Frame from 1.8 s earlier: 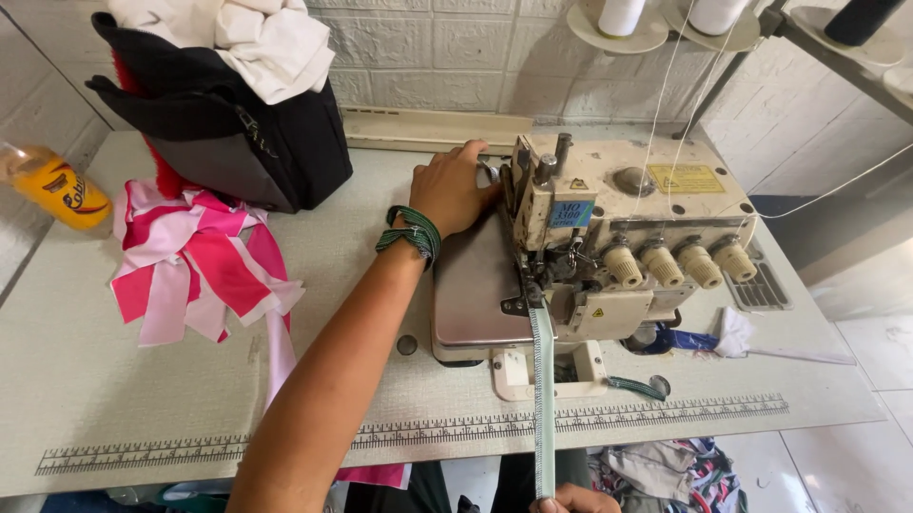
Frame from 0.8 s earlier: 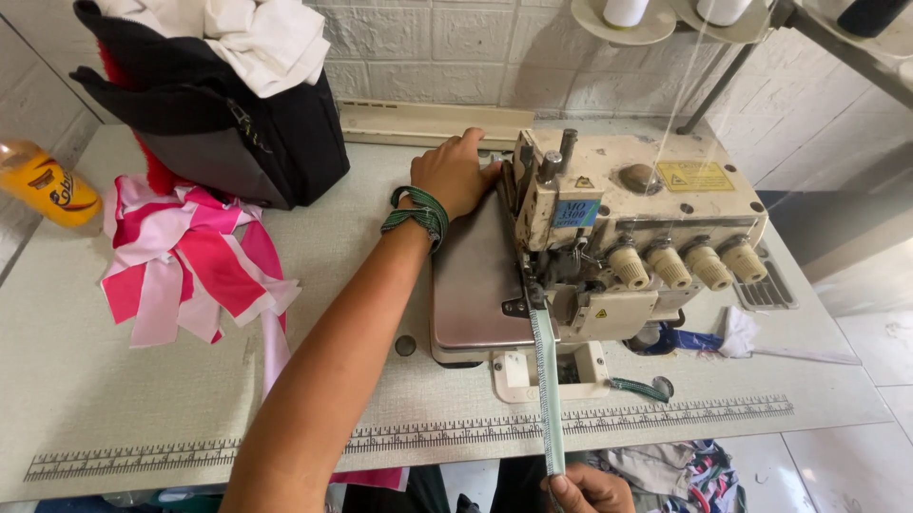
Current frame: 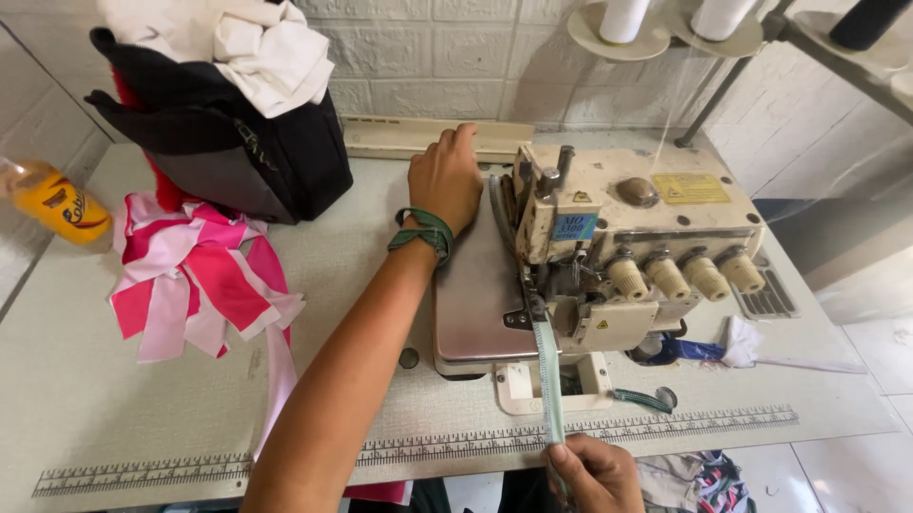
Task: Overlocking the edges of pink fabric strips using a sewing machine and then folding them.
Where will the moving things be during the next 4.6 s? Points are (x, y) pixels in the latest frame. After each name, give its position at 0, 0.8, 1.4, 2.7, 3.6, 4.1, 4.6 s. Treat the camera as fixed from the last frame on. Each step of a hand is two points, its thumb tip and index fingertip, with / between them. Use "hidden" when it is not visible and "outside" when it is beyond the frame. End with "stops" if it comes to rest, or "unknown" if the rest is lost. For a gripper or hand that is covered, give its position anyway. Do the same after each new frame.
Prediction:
pale green fabric strip: (545, 342) (545, 346) (542, 324) (533, 306) (492, 217) (499, 223) (461, 245)
dark green fabric strip: (424, 234) (411, 260) (435, 215) (385, 309) (380, 266) (351, 296) (315, 322)
left hand: (463, 159)/(473, 131) (498, 192)/(508, 196) (496, 154)/(491, 162) (494, 246)/(502, 216) (451, 190)/(446, 197) (433, 247)/(481, 229) (471, 308)/(469, 272)
right hand: (552, 448)/(545, 471) (575, 459)/(571, 485) (555, 407)/(550, 431) (543, 332)/(564, 374) (550, 388)/(558, 426) (541, 392)/(551, 427) (538, 398)/(548, 428)

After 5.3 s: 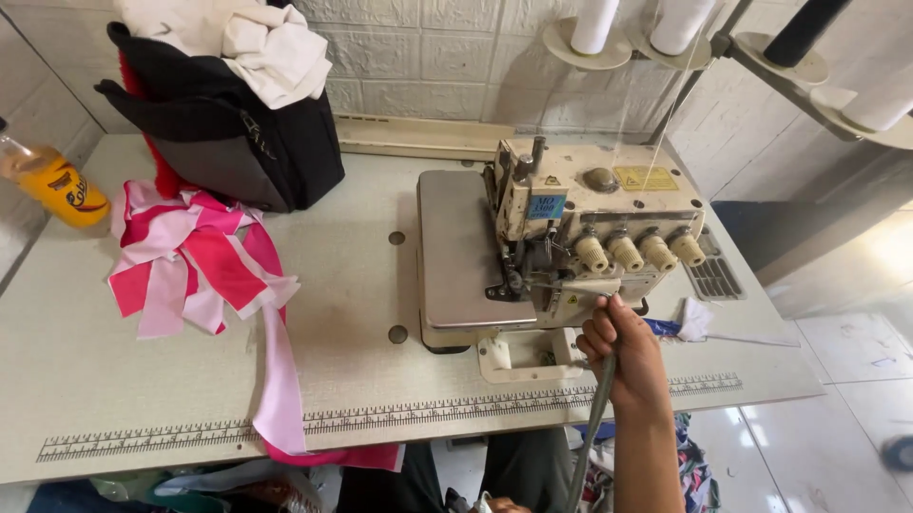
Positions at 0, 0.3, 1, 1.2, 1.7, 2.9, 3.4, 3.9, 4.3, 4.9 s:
pale green fabric strip: (596, 413) (568, 449) (440, 415) (483, 413) (475, 413) (435, 389) (426, 386) (549, 430) (533, 452) (540, 443)
dark green fabric strip: hidden hidden hidden (393, 489) (391, 489) outside outside outside outside (453, 505)
right hand: (615, 299)/(597, 303) (640, 354)/(619, 365) (627, 361)/(647, 335) outside/(441, 445) (425, 497)/(426, 477) (456, 480)/(449, 477) (420, 479)/(430, 487) (491, 497)/(502, 511) outside (462, 465)/(463, 461)

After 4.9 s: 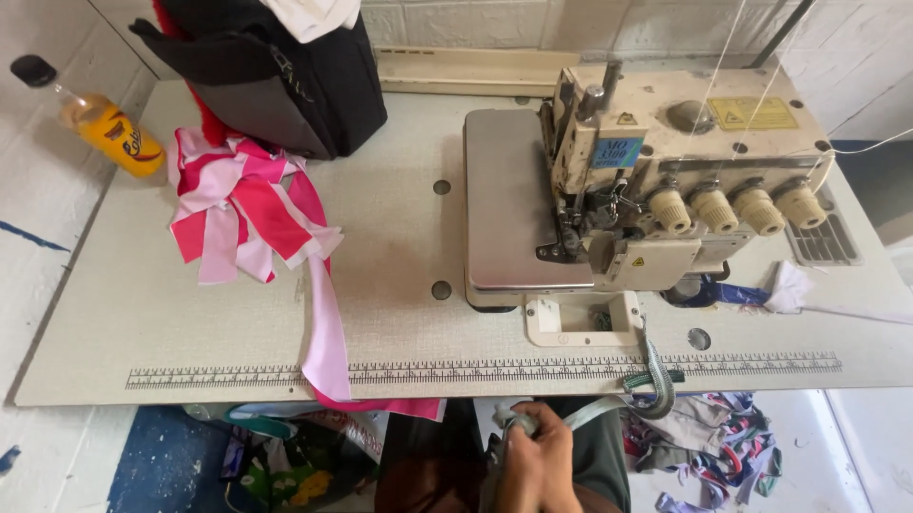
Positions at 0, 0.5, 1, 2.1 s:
pale green fabric strip: (588, 412) (585, 418) (578, 427) (557, 440)
dark green fabric strip: (494, 463) (464, 469) (435, 476) (522, 480)
right hand: (505, 426)/(506, 422) (497, 494)/(497, 467) (474, 510)/(462, 512) (563, 446)/(573, 402)

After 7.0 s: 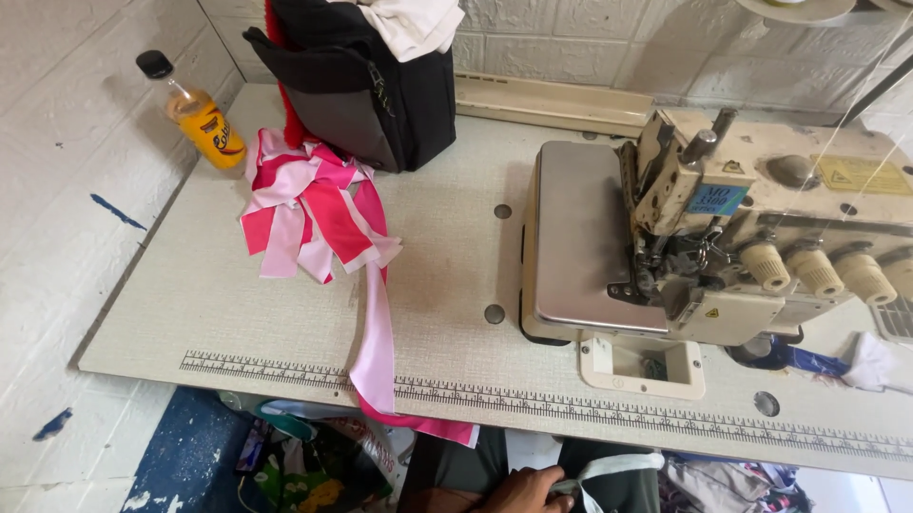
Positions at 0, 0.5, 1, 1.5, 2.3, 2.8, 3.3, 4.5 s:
pale green fabric strip: (606, 465) (609, 466) (605, 463) (644, 498) (671, 360) (631, 391) (637, 418) (682, 403)
left hand: (571, 501)/(555, 491) (570, 502)/(554, 492) (566, 499)/(563, 495) (620, 499)/(616, 496) (473, 271)/(480, 274) (529, 299)/(548, 277) (644, 367)/(659, 365) (689, 432)/(697, 371)

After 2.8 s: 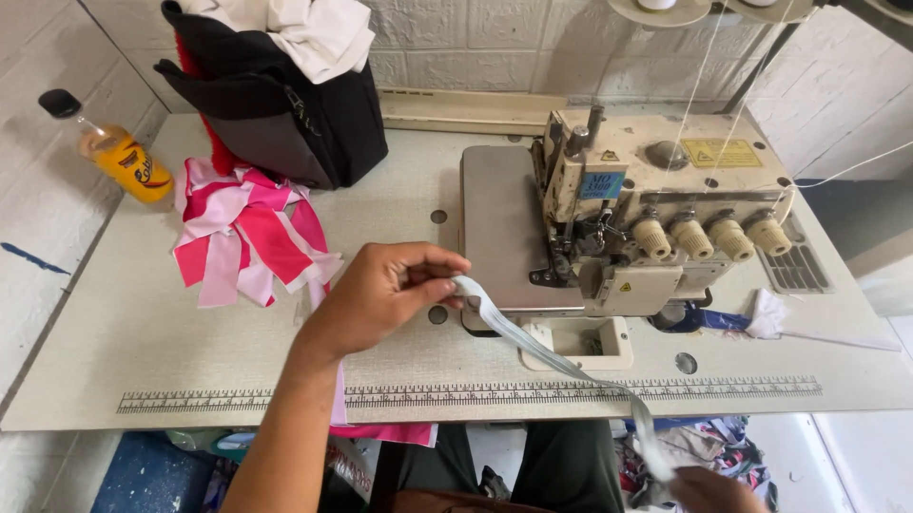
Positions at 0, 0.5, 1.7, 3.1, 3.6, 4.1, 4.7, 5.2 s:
pale green fabric strip: (571, 368) (557, 385) (596, 367) (547, 329) (567, 305) (566, 284) stops
left hand: (455, 291)/(471, 270) (551, 336)/(562, 332) (602, 390)/(602, 335) (502, 302)/(498, 266) (507, 297)/(499, 309) (503, 283)/(492, 293) stops
right hand: (676, 485)/(670, 469) (563, 411)/(557, 375) (601, 358)/(595, 344) (586, 366)/(574, 366) (623, 302)/(633, 299) (622, 272)/(632, 274) (622, 275)/(633, 283) (622, 274)/(632, 284)

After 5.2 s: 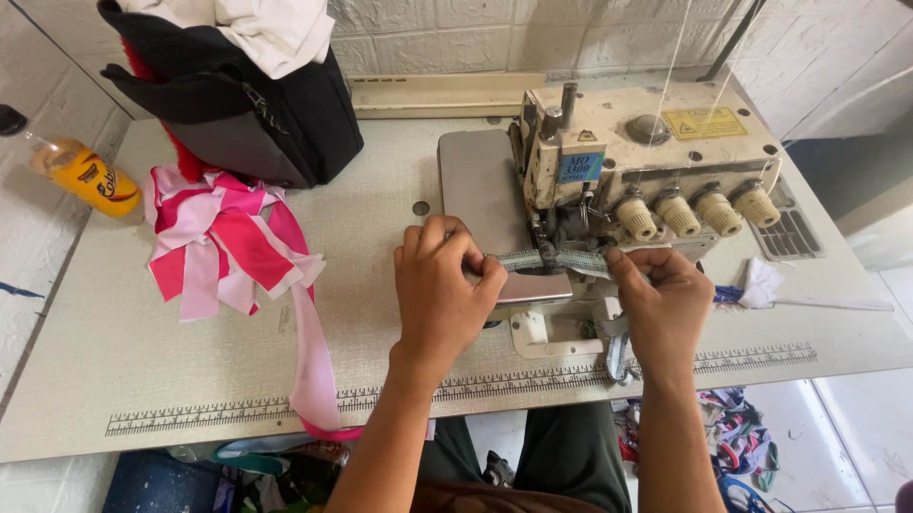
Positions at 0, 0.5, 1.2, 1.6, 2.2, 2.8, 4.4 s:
pale green fabric strip: (559, 261) (569, 259) (594, 317) (581, 298) (583, 320) (596, 350) (586, 346)
left hand: (487, 266)/(477, 279) (484, 244)/(474, 256) (488, 274)/(473, 284) (595, 349)/(584, 337) (589, 360)/(587, 331) (594, 371)/(596, 368) (576, 322)/(562, 304)
right hand: (612, 250)/(622, 260) (611, 267)/(621, 278) (603, 313)/(609, 315) (578, 303)/(570, 317) (599, 324)/(591, 314) (591, 383)/(596, 383) (608, 341)/(608, 313)

